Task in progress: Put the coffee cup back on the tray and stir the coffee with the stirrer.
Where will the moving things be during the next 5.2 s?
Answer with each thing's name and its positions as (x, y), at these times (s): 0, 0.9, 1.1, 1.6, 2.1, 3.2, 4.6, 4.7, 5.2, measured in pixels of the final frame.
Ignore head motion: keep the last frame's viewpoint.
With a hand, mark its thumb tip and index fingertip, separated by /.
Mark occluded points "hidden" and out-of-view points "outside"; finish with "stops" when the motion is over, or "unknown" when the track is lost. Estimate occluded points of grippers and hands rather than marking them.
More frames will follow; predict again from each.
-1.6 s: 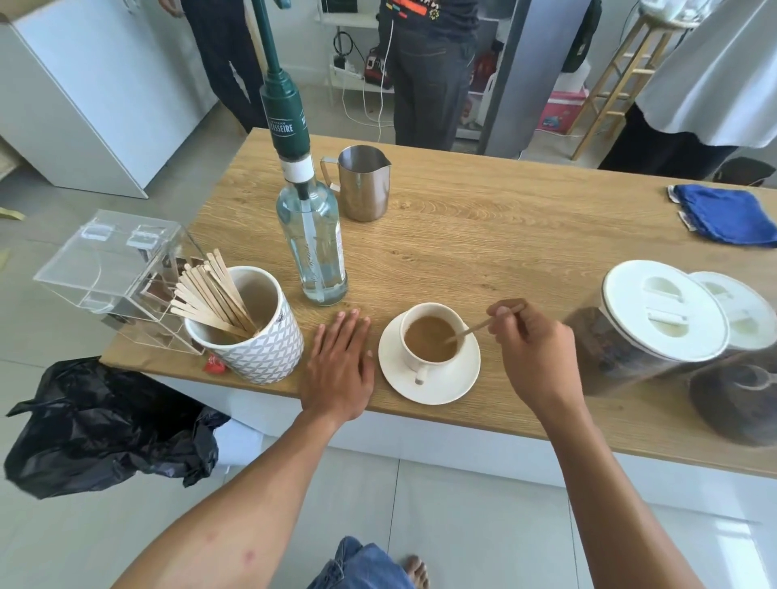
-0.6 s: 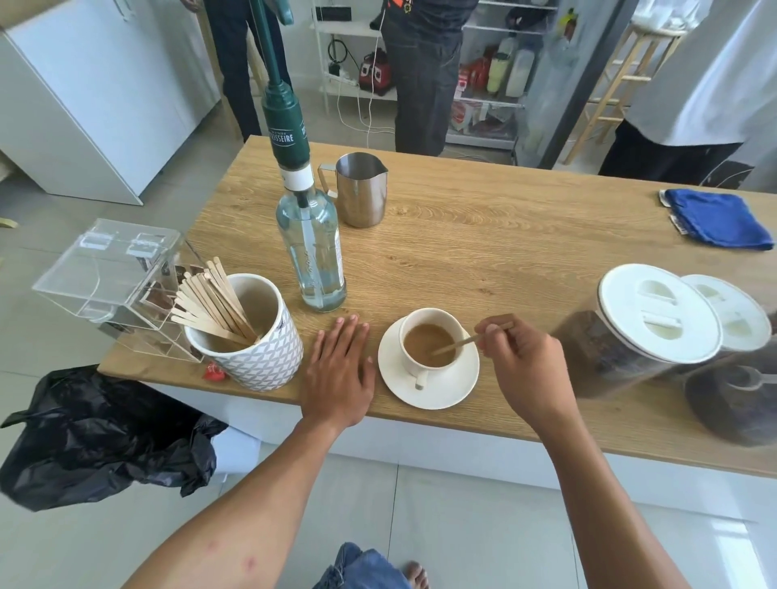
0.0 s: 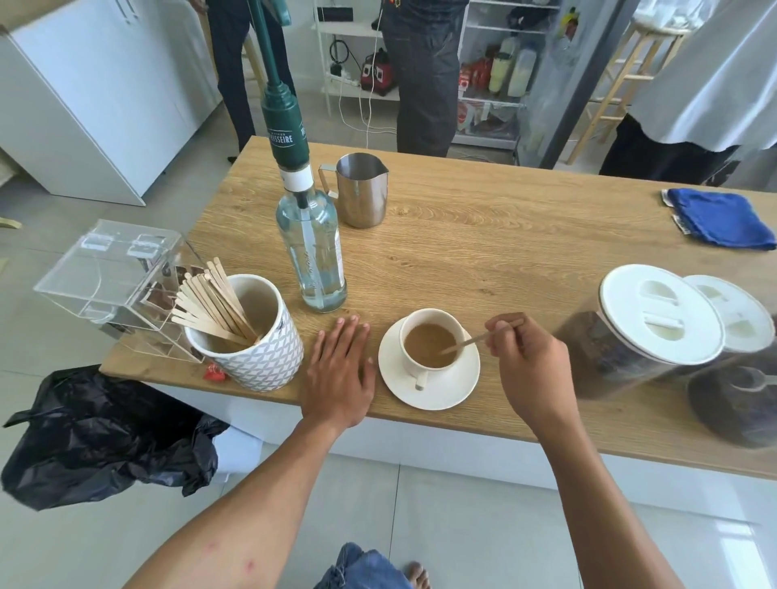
wooden coffee stirrer: (480, 338) (470, 333) (480, 329) (482, 327) (480, 335) (471, 326) (460, 334) (473, 324) (474, 329)
right hand: (503, 325)/(486, 332) (495, 324)/(479, 330) (502, 321)/(486, 324) (507, 316)/(489, 322) (505, 319)/(487, 324) (492, 320)/(478, 326) (482, 318)/(466, 328) (492, 310)/(476, 319) (493, 311)/(477, 320)

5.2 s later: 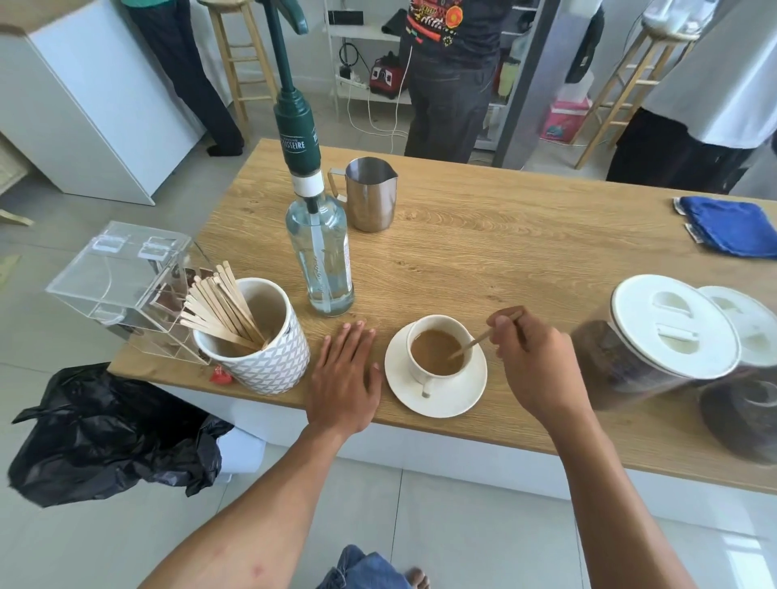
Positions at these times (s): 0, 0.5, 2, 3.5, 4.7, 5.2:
right hand: (503, 319)/(486, 328) (502, 324)/(486, 332) (492, 329)/(476, 337) (497, 323)/(484, 330) (500, 332)/(486, 341) (497, 333)/(482, 344)

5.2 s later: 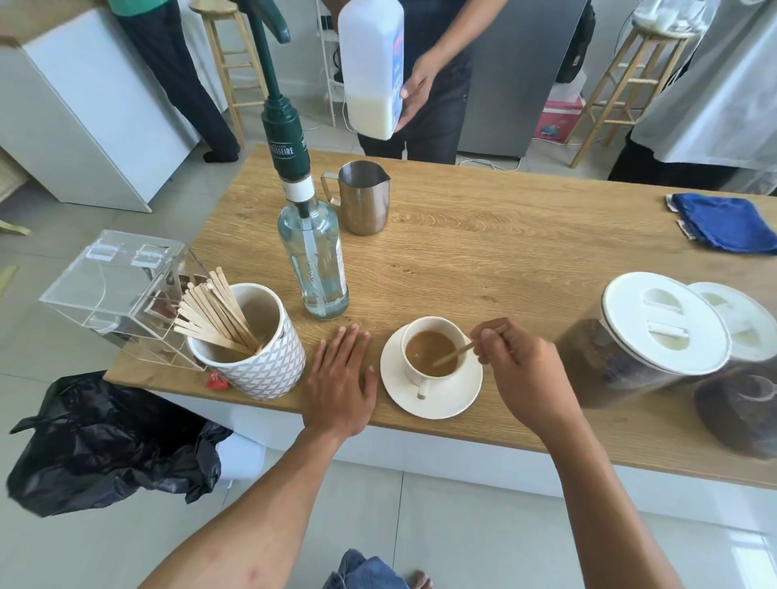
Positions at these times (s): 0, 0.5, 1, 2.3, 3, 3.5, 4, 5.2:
wooden coffee stirrer: (469, 347) (464, 342) (465, 340) (477, 333) (470, 346) (466, 341) (483, 330) (466, 344)
right hand: (489, 332)/(474, 343) (487, 332)/(472, 339) (487, 332)/(471, 338) (499, 324)/(483, 330) (490, 333)/(475, 342) (490, 335)/(475, 338) (502, 323)/(485, 329) (492, 333)/(477, 340)

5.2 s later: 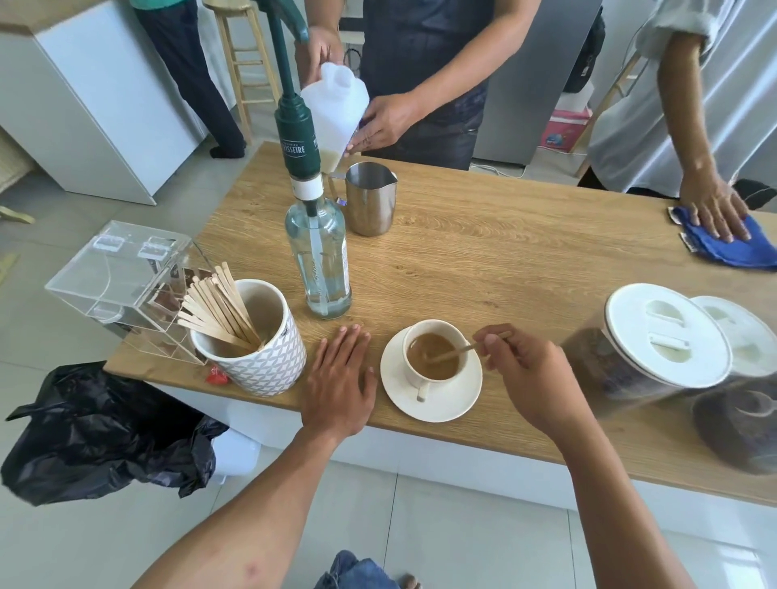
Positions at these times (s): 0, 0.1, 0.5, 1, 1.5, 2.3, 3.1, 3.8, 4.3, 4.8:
wooden coffee stirrer: (467, 349) (486, 349) (477, 337) (483, 335) (486, 343) (484, 344) (484, 349) (470, 350) (473, 344) (482, 340)
right hand: (494, 338)/(478, 345) (505, 333)/(490, 343) (497, 331)/(483, 336) (503, 324)/(489, 334) (507, 328)/(491, 336) (505, 328)/(489, 338) (503, 332)/(488, 342) (496, 338)/(480, 346) (496, 338)/(480, 342) (504, 332)/(488, 336)

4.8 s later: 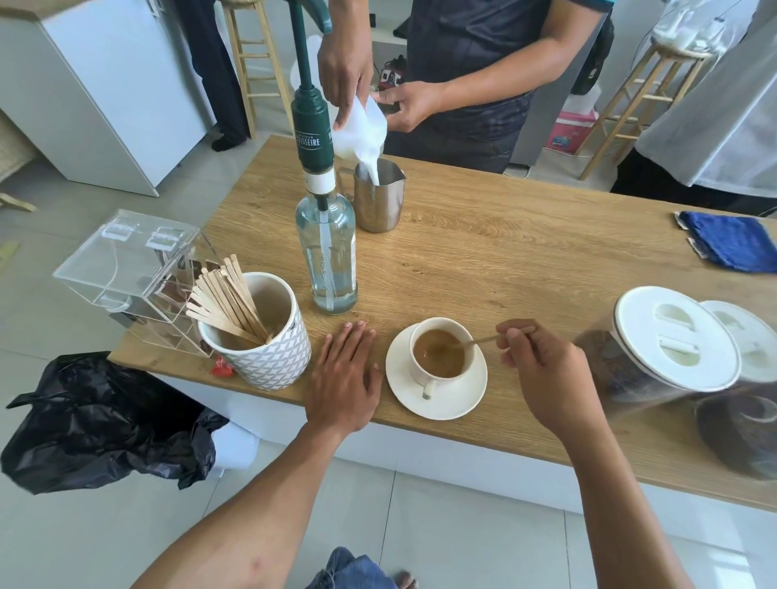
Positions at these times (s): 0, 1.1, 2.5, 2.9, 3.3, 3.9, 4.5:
wooden coffee stirrer: (490, 339) (485, 338) (493, 348) (479, 340) (492, 339) (483, 333) (475, 349)
right hand: (514, 332)/(498, 335) (507, 331)/(490, 336) (513, 333)/(495, 340) (503, 333)/(487, 338) (511, 324)/(494, 332) (504, 326)/(488, 333) (499, 338)/(484, 344)

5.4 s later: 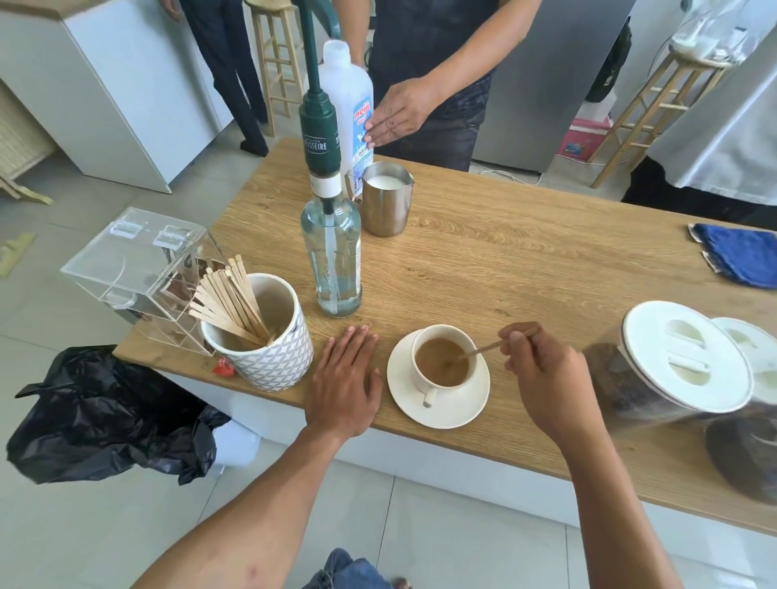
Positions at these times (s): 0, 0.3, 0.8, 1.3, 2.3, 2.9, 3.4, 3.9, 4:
wooden coffee stirrer: (492, 346) (488, 341) (488, 345) (491, 348) (474, 357) (485, 358) (481, 359) (470, 351) (485, 363)
right hand: (514, 335)/(498, 340) (512, 335)/(496, 338) (509, 339)/(494, 343) (513, 337)/(496, 343) (500, 347)/(483, 352) (507, 342)/(489, 350) (503, 346)/(486, 354) (495, 350)/(479, 352) (506, 350)/(490, 357)

